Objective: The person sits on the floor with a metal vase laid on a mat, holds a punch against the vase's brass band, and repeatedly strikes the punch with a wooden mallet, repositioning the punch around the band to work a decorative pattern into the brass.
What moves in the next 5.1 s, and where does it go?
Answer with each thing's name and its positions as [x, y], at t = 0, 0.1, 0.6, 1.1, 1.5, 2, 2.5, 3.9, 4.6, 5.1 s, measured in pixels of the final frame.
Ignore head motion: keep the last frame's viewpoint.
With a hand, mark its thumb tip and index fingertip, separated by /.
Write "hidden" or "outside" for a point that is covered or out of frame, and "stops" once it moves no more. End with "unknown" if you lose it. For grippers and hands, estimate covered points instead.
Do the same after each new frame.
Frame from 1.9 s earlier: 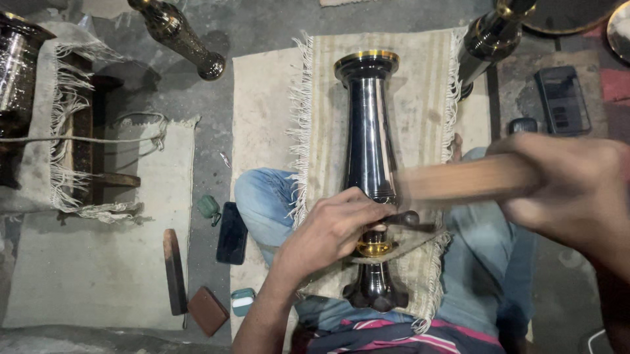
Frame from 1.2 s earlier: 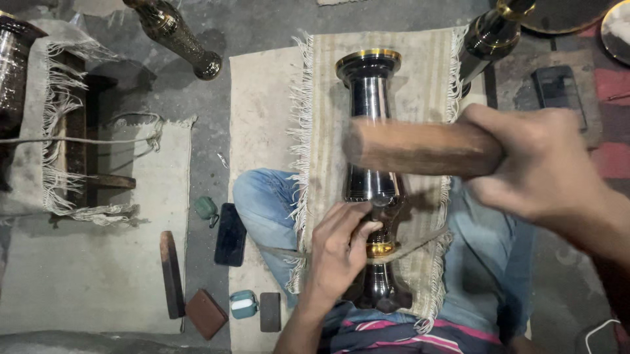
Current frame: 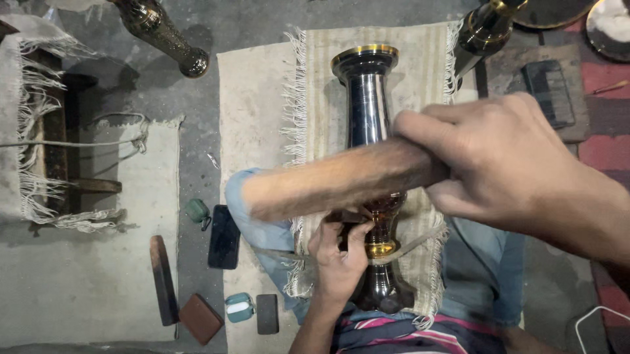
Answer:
wooden stick mallet: [404, 164] [432, 168] [461, 166] [447, 194] [435, 176] [385, 158] [374, 162] [448, 182] [409, 168] [398, 160]
dark metal punch: [354, 216] [357, 216] [374, 217] [362, 214] [354, 211] [344, 209] [336, 208] hidden [353, 213] [346, 209]
left hand: [363, 222]/[354, 214] [365, 223]/[364, 214] [370, 224]/[367, 210] [360, 242]/[365, 212] [364, 223]/[368, 212] [364, 221]/[358, 216] [358, 216]/[348, 208] [349, 235]/[357, 195] [352, 217]/[354, 208] [359, 217]/[353, 211]
right hand: [448, 182]/[414, 129] [471, 175]/[437, 141] [495, 178]/[475, 140] [483, 201]/[460, 166] [469, 195]/[443, 148] [427, 173]/[395, 136] [412, 163]/[346, 130] [477, 192]/[428, 128] [432, 168]/[382, 132] [414, 158]/[401, 137]

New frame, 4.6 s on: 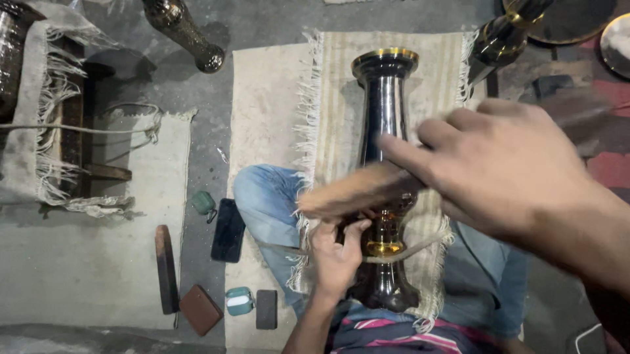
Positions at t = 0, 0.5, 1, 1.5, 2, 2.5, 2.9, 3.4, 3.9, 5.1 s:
wooden stick mallet: [418, 171] [407, 163] [537, 167] [549, 187] [491, 215] [489, 216] [513, 214] [506, 215] [506, 177] [490, 202]
dark metal punch: [358, 214] [352, 210] [419, 215] [427, 210] [435, 211] [430, 217] [435, 221] [428, 217] [394, 210] [417, 218]
left hand: [358, 218]/[360, 210] [364, 219]/[359, 212] [386, 242]/[408, 203] [386, 240]/[416, 203] [390, 240]/[423, 209] [384, 239]/[415, 211] [389, 238]/[423, 215] [381, 236]/[416, 207] [374, 233]/[387, 208] [380, 237]/[403, 211]
right hand: [441, 173]/[394, 135] [424, 162]/[412, 140] [446, 197]/[473, 159] [488, 201]/[502, 198] [482, 236]/[496, 215] [478, 242]/[492, 219] [489, 230]/[508, 222] [481, 227]/[494, 205] [478, 190]/[485, 165] [485, 222]/[486, 195]

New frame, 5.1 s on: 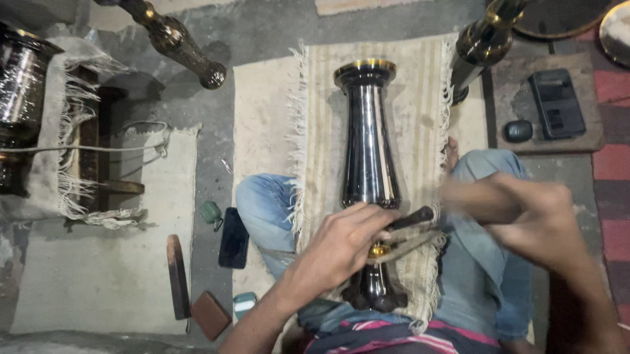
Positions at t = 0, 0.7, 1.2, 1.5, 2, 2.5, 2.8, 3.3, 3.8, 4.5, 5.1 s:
wooden stick mallet: [487, 201] [553, 196] [455, 186] [402, 165] [447, 165] [477, 195] [450, 213] [506, 182] [435, 196] [379, 164] [383, 305]
dark metal punch: [409, 219] [408, 224] [374, 212] [356, 212] [377, 212] [391, 227] [391, 229] [392, 232] [367, 224] [340, 216] [334, 249]
left hand: [375, 239]/[395, 212] [371, 237]/[402, 208] [372, 229]/[373, 207] [364, 229]/[359, 215] [372, 230]/[370, 213] [374, 239]/[379, 219] [368, 242]/[372, 231] [363, 240]/[387, 219] [366, 234]/[370, 225] [360, 231]/[352, 222] [357, 250]/[340, 240]
right hand: [484, 221]/[483, 193] [495, 204]/[511, 197] [486, 204]/[471, 161] [432, 177]/[414, 150] [480, 173]/[462, 144] [489, 210]/[474, 169] [496, 220]/[481, 188] [485, 192]/[493, 158] [464, 206]/[449, 167] [400, 179]/[373, 147] [415, 328]/[400, 283]

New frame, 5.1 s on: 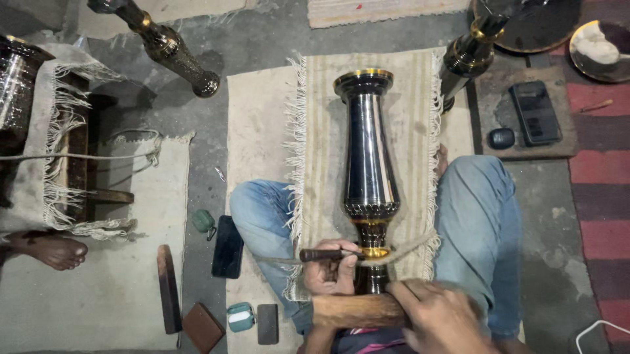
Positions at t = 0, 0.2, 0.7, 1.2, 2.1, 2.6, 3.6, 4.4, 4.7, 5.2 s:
wooden stick mallet: [379, 311] [389, 294] [481, 197] [487, 176] [476, 201] [477, 218] [430, 179] [467, 193] [475, 188] [470, 198]
dark metal punch: [330, 255] [319, 246] [365, 220] [393, 212] [404, 218] [410, 223] [359, 222] [386, 221] [389, 227] [388, 230]
left hand: [352, 255]/[336, 246] [348, 265]/[334, 243] [367, 236]/[365, 214] [373, 236]/[388, 202] [378, 239]/[393, 210] [386, 247]/[400, 214] [366, 235]/[358, 222] [371, 239]/[374, 219] [370, 240]/[382, 215] [368, 240]/[376, 219]
right hand: [411, 332]/[395, 287] [408, 307]/[398, 276] [439, 221]/[449, 199] [458, 196]/[478, 166] [479, 225]/[488, 202] [491, 232]/[489, 202] [471, 193]/[456, 160] [498, 215]/[493, 184] [500, 208]/[493, 170] [479, 213]/[464, 174]

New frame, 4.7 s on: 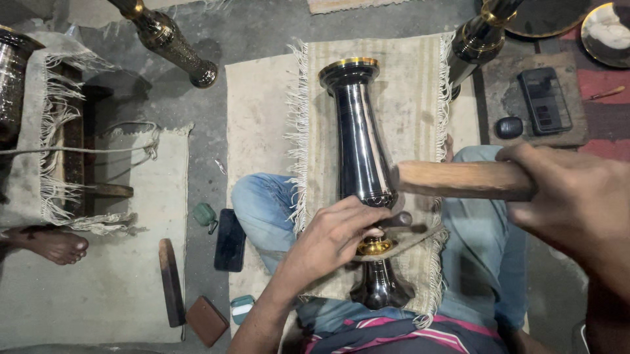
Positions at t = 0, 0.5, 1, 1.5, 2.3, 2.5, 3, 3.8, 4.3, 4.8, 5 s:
wooden stick mallet: [482, 180] [478, 190] [426, 174] [421, 167] [431, 184] [435, 204] [479, 180] [448, 185] [391, 154] [402, 158] [404, 150]
dark metal punch: [394, 220] [392, 224] [358, 215] [352, 217] [371, 221] [372, 222] [375, 223] [360, 224] [341, 212] [339, 215] [319, 210]
left hand: [374, 234]/[387, 209] [372, 234]/[381, 212] [364, 227]/[360, 218] [365, 226]/[358, 220] [367, 231]/[371, 221] [361, 237]/[368, 226] [368, 232]/[369, 216] [359, 230]/[367, 224] [359, 225]/[354, 217] [358, 224]/[348, 215] [345, 222]/[334, 211]
right hand: [508, 200]/[503, 161] [487, 205]/[471, 166] [468, 195]/[446, 154] [460, 181]/[434, 148] [484, 196]/[433, 164] [481, 203]/[441, 177] [501, 184]/[482, 120] [469, 191]/[441, 143] [430, 166]/[376, 119] [423, 175]/[363, 150] [439, 164]/[406, 121]

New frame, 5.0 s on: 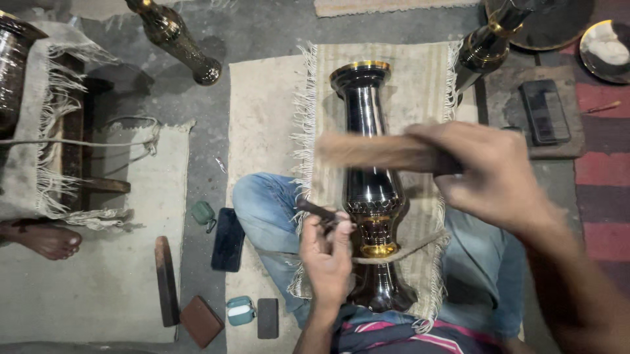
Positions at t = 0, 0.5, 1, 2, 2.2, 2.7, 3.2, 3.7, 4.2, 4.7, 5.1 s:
wooden stick mallet: [408, 154] [448, 162] [418, 197] [439, 207] [438, 199] [408, 193] [406, 193] [414, 190] [444, 186] [424, 189] [405, 171]
dark metal punch: [320, 211] [362, 221] hidden hidden hidden hidden hidden hidden hidden hidden [350, 217]
left hand: [346, 225]/[335, 213] [371, 223]/[365, 214] [363, 226]/[360, 212] [361, 239]/[377, 220] [363, 231]/[375, 215] [363, 229]/[359, 215] [361, 225]/[344, 207] [365, 228]/[366, 215] [364, 228]/[379, 216] [356, 231]/[363, 216] [361, 224]/[352, 219]
right hand: [443, 170]/[413, 126] [432, 182]/[450, 164] [462, 202]/[457, 175] [481, 209]/[457, 168] [479, 202]/[454, 161] [449, 190]/[409, 147] [445, 191]/[381, 139] [459, 197]/[407, 145] [480, 189]/[444, 137] [454, 197]/[414, 152] [418, 174]/[392, 149]

